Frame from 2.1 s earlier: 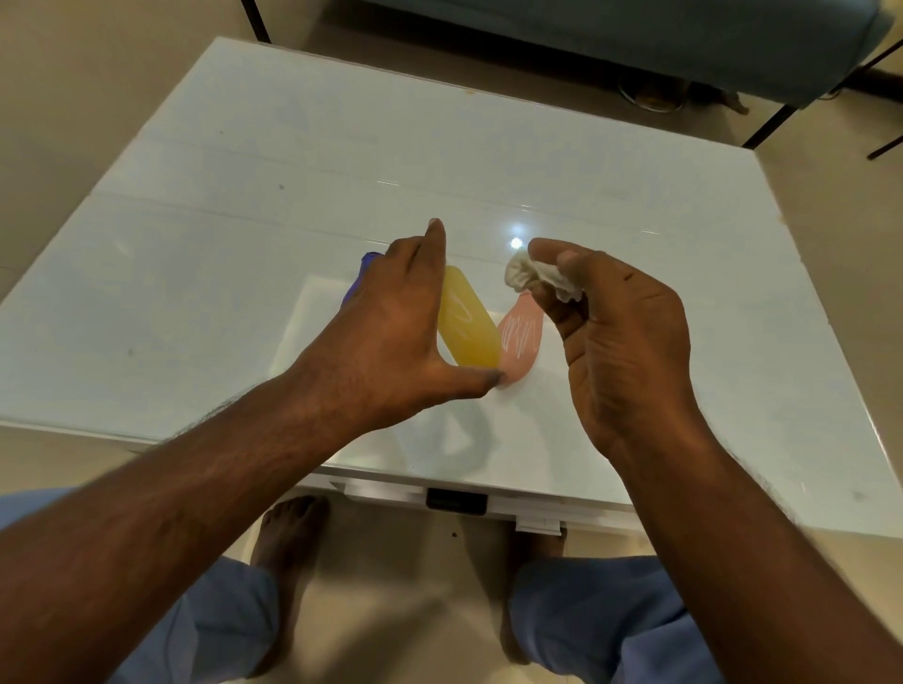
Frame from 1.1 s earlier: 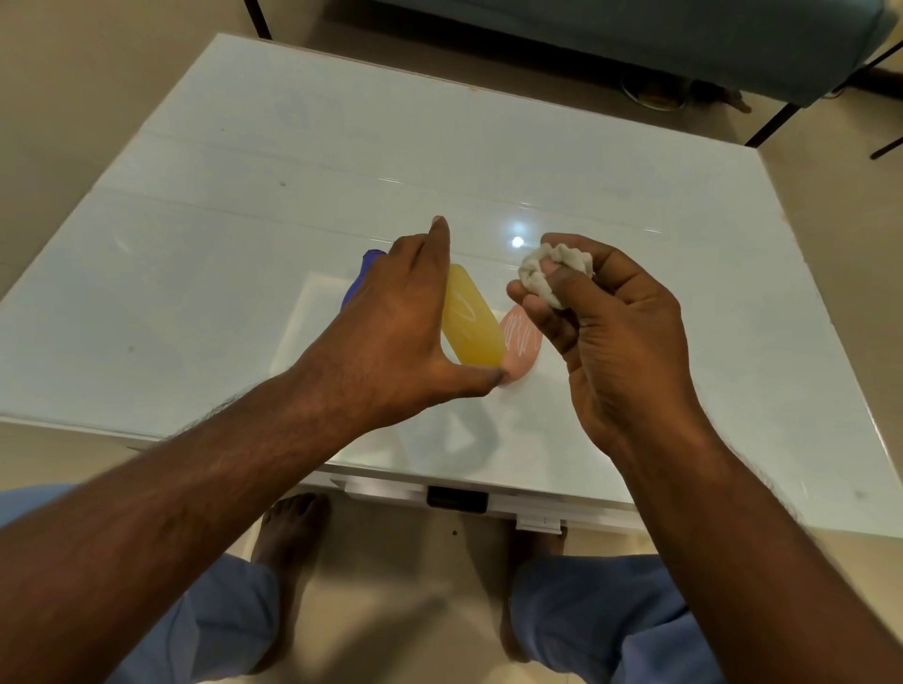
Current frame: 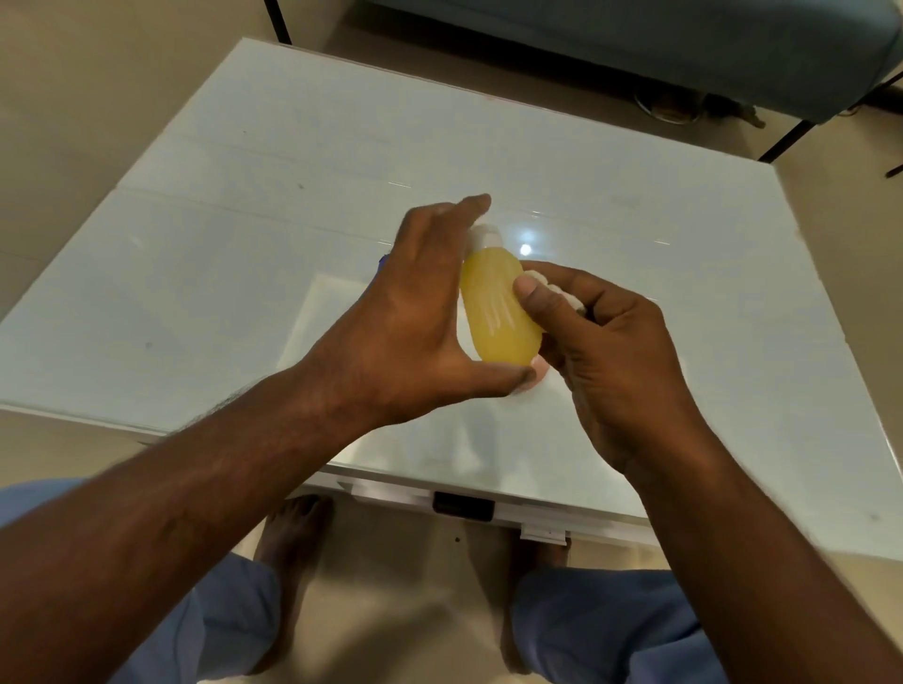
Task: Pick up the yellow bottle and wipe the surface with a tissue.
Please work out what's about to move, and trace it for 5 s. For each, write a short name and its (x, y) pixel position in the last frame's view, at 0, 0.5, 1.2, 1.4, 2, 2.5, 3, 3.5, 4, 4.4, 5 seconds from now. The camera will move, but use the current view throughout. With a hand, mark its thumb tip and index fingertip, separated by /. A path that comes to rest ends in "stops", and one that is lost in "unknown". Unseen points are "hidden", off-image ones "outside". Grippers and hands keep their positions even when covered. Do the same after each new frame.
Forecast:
yellow bottle with white cap: (498, 299) (511, 308) (531, 350) (483, 287) (515, 360) (489, 300) (534, 324) (547, 298) (503, 259) (512, 260) (518, 296)
crumpled white tissue: (553, 289) (524, 263) (557, 280) (514, 347) (537, 318) (482, 339) (546, 263) (567, 232) (553, 249) (556, 232) (553, 284)
left hand: (542, 379)/(489, 208) (545, 388)/(501, 207) (553, 437)/(537, 232) (524, 377)/(478, 176) (550, 432)/(534, 231) (533, 394)/(498, 197) (561, 404)/(506, 205) (573, 381)/(502, 203) (535, 306)/(470, 185) (535, 308)/(482, 209) (539, 348)/(496, 213)
right hand: (530, 287)/(524, 272) (546, 284)/(529, 238) (555, 289)/(549, 259) (515, 346)/(497, 335) (523, 325)/(506, 315) (516, 346)/(495, 356) (586, 284)/(560, 271) (608, 271)/(581, 247) (607, 258)/(574, 262) (570, 264)/(579, 217) (593, 298)/(567, 295)

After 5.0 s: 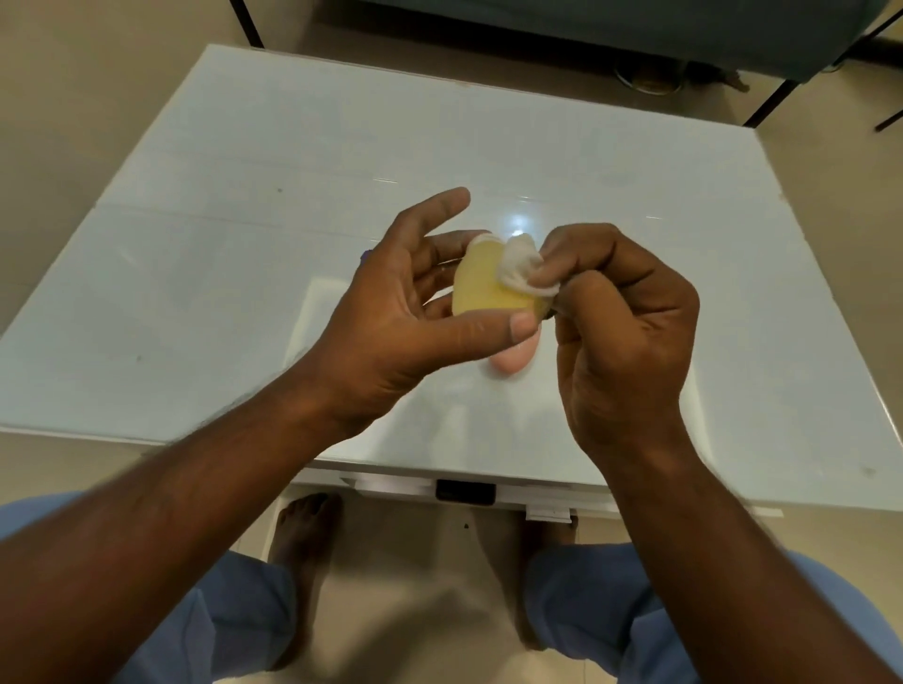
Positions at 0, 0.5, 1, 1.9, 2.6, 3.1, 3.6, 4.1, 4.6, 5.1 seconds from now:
yellow bottle with white cap: (491, 281) (504, 289) (454, 284) (488, 326) (479, 343) (491, 355) (466, 313) (505, 348) (452, 291) (432, 280)
crumpled white tissue: (522, 267) (534, 244) (487, 267) (503, 269) (491, 300) (527, 306) (495, 284) (534, 280) (465, 276) (430, 332)
left hand: (512, 330)/(465, 201) (527, 366)/(474, 199) (516, 356)/(449, 186) (538, 404)/(490, 232) (518, 408)/(475, 219) (528, 426)/(495, 232) (520, 380)/(464, 218) (544, 411)/(505, 243) (502, 360)/(439, 193) (494, 344)/(435, 190)
right hand: (562, 277)/(535, 276) (547, 265)/(534, 257) (474, 291)/(476, 289) (531, 276)/(511, 238) (525, 302)/(482, 289) (494, 295)/(506, 286) (488, 309)/(488, 261) (505, 289)/(503, 269) (495, 323)/(474, 256) (440, 355)/(416, 285)

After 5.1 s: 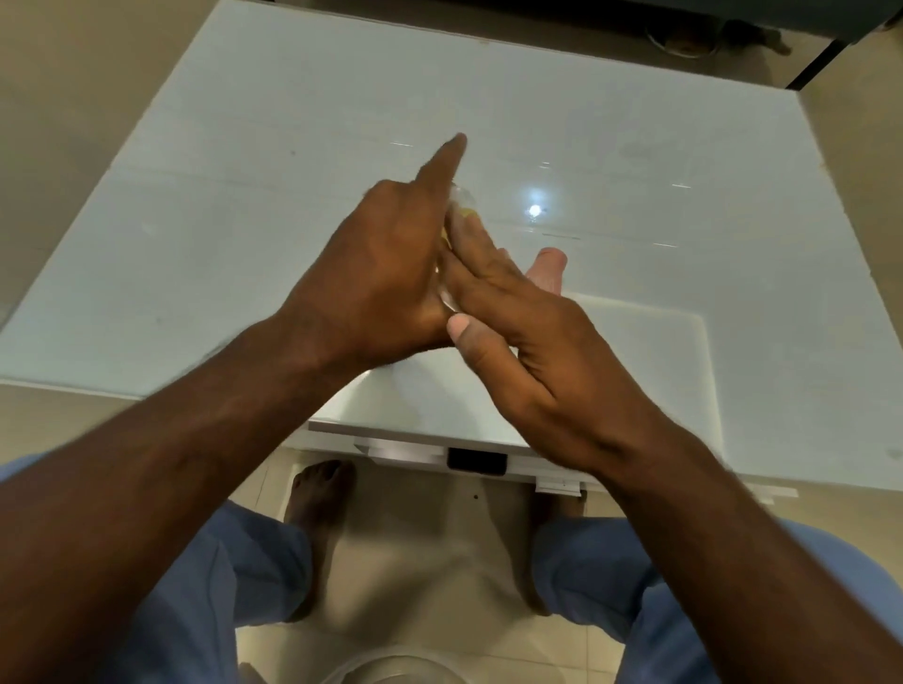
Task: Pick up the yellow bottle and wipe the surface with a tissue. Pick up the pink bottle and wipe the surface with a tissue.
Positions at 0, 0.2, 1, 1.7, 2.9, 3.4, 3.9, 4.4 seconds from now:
yellow bottle with white cap: (450, 238) (491, 308) (476, 258) (470, 258) hidden hidden (451, 343) (451, 343)
pink bottle: (543, 278) (543, 278) (543, 278) (543, 278) (543, 278) (546, 279) (533, 288) (506, 288)
crumpled white tissue: (447, 293) (456, 294) (491, 296) (472, 296) (546, 329) (566, 318) (568, 315) (538, 321)
left hand: (513, 307)/(455, 144) (539, 368)/(499, 175) (527, 338)/(479, 146) (523, 338)/(469, 144) (525, 358)/(515, 292) (536, 351)/(534, 294) (506, 318)/(487, 249) (508, 342)/(484, 240)
right hand: (457, 316)/(433, 244) (501, 283)/(485, 200) (516, 286)/(491, 270) (497, 279)/(482, 269) (573, 326)/(568, 297) (546, 298)/(573, 272) (567, 275)/(584, 287) (525, 315)/(548, 318)

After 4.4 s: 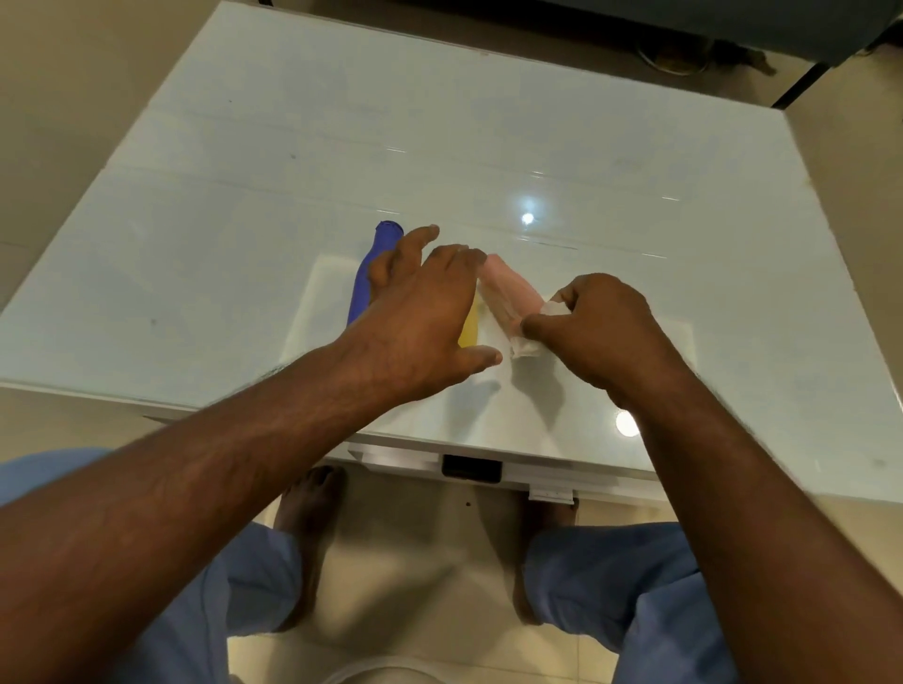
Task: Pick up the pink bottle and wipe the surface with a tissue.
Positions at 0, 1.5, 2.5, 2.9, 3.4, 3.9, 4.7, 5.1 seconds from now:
pink bottle: (508, 298) (477, 311) (480, 314) (480, 314) (479, 316) (478, 319) (494, 291) (482, 243)
crumpled white tissue: (536, 330) (537, 247) (541, 272) (528, 237) (577, 217) (582, 244) (514, 267) (518, 232)
left hand: (507, 351)/(484, 249) (508, 386)/(478, 226) (512, 389)/(480, 228) (513, 384)/(480, 228) (512, 389)/(478, 231) (513, 392)/(480, 234) (544, 366)/(482, 203) (520, 288)/(463, 207)
right hand: (524, 324)/(546, 327) (559, 246)/(538, 282) (560, 263)/(547, 253) (531, 262)/(534, 226) (563, 246)/(566, 210) (573, 249)/(573, 226) (533, 261)/(528, 242) (545, 247)/(535, 225)

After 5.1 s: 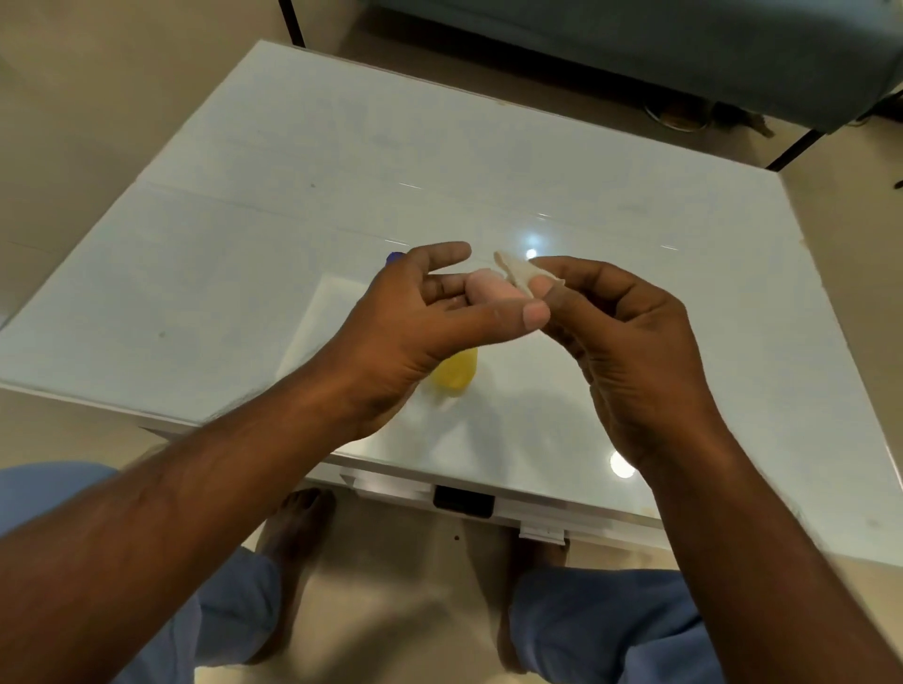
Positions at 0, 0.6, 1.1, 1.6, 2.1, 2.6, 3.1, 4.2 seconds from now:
pink bottle: (491, 288) (517, 308) (499, 303) (501, 301) (519, 332) (525, 362) (487, 290) (467, 261)
crumpled white tissue: (523, 274) (534, 283) (509, 319) (530, 304) (549, 280) (524, 303) (531, 316) (531, 316)
left hand: (523, 328)/(472, 246) (538, 386)/(491, 215) (534, 396)/(487, 217) (544, 391)/(496, 216) (545, 435)/(520, 263) (553, 453)/(516, 288) (536, 364)/(483, 241) (516, 329)/(456, 213)
right hand: (549, 289)/(540, 268) (553, 298)/(547, 278) (533, 331)/(522, 312) (551, 305)/(535, 295) (562, 291)/(543, 277) (553, 313)/(532, 297) (566, 314)/(538, 297) (560, 312)/(532, 301)

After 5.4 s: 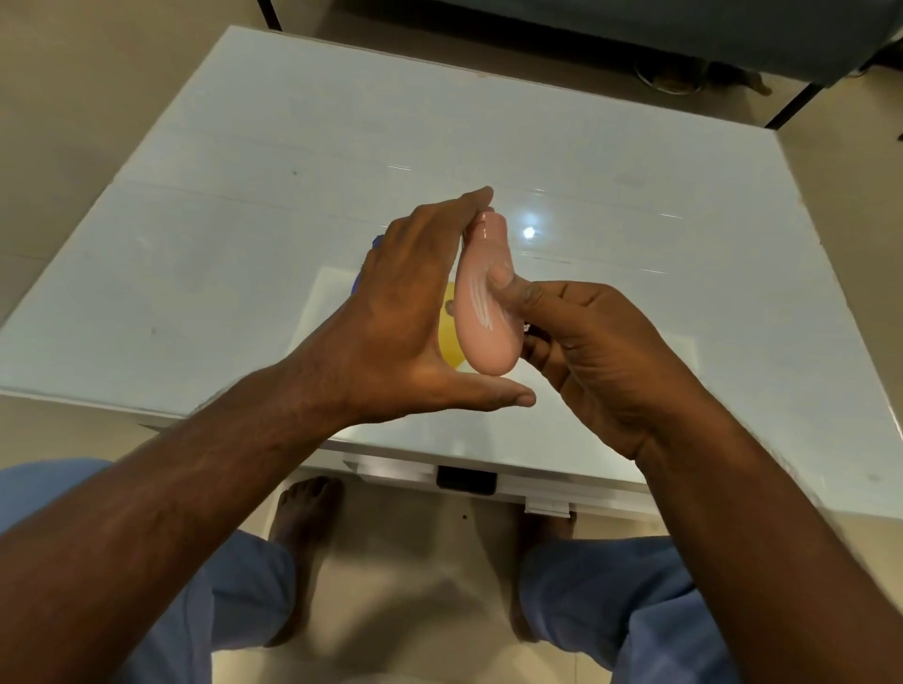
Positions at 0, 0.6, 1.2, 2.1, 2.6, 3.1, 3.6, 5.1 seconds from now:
pink bottle: (488, 298) (445, 278) (492, 338) (461, 287) (488, 356) (475, 277) (489, 287) (486, 296)
crumpled white tissue: hidden (461, 322) (492, 284) (480, 326) (476, 325) (518, 281) (525, 249) (515, 280)
left hand: (527, 391)/(480, 207) (505, 347)/(450, 224) (534, 417)/(495, 264) (515, 377)/(467, 214) (528, 417)/(498, 279) (543, 365)/(477, 205) (541, 373)/(484, 210) (538, 386)/(484, 228)
right hand: (515, 285)/(481, 302) (495, 321)/(476, 305) (522, 291)/(501, 279) (515, 314)/(494, 313) (501, 323)/(483, 323) (542, 293)/(537, 285) (548, 277)/(547, 265) (530, 292)/(515, 273)

